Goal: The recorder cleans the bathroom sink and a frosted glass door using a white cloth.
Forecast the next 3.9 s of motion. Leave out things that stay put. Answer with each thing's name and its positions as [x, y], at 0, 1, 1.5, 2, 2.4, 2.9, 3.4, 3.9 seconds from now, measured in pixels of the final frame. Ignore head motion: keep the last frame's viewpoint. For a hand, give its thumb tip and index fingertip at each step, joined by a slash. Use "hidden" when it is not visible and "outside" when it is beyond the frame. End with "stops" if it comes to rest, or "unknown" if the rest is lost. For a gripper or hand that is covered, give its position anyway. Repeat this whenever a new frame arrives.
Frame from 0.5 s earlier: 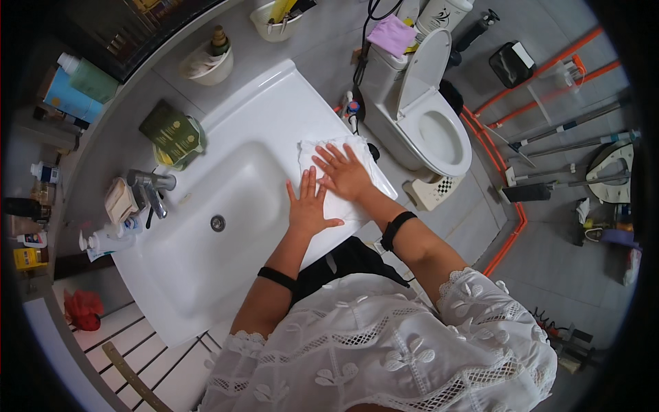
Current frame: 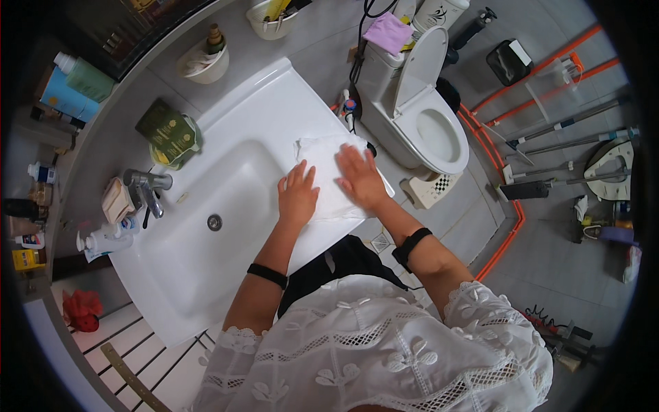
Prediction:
white cloth: [333, 176] [325, 181] [318, 186] [330, 163] [340, 190] stops
left hand: [316, 187]/[312, 167] [320, 178]/[294, 147] [294, 191]/[266, 152] [290, 177]/[288, 162] [315, 215]/[305, 197] [314, 203]/[316, 190] [315, 202]/[315, 182] [332, 205]/[319, 175]
right hand: [340, 179]/[342, 152] [366, 159]/[343, 175] [357, 176]/[348, 164] [365, 148]/[386, 124] [368, 200]/[378, 184] [371, 190]/[374, 180] [376, 197]/[377, 183] [353, 194]/[370, 167]

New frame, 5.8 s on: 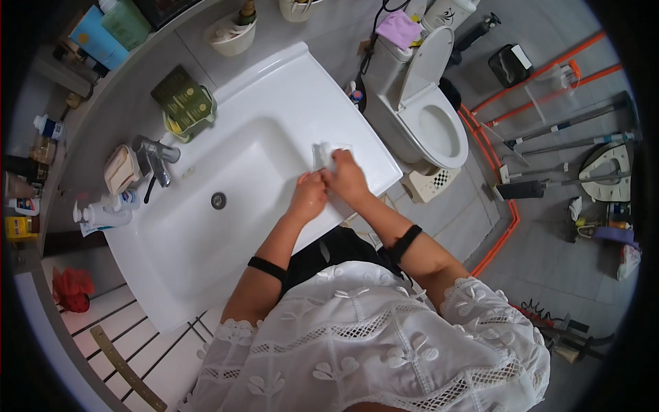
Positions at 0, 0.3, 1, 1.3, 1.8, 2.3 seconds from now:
white cloth: [331, 161] [331, 165] [338, 169] [337, 166] [338, 176] [321, 177]
left hand: [323, 193]/[329, 184] [306, 177]/[304, 175] [326, 172]/[314, 159] [327, 172]/[315, 143] [322, 181]/[319, 170] [316, 183]/[306, 166]
right hand: [332, 170]/[340, 159] [331, 177]/[335, 166] [350, 166]/[362, 139] [353, 170]/[357, 139] [352, 180]/[352, 161] [332, 171]/[335, 164]

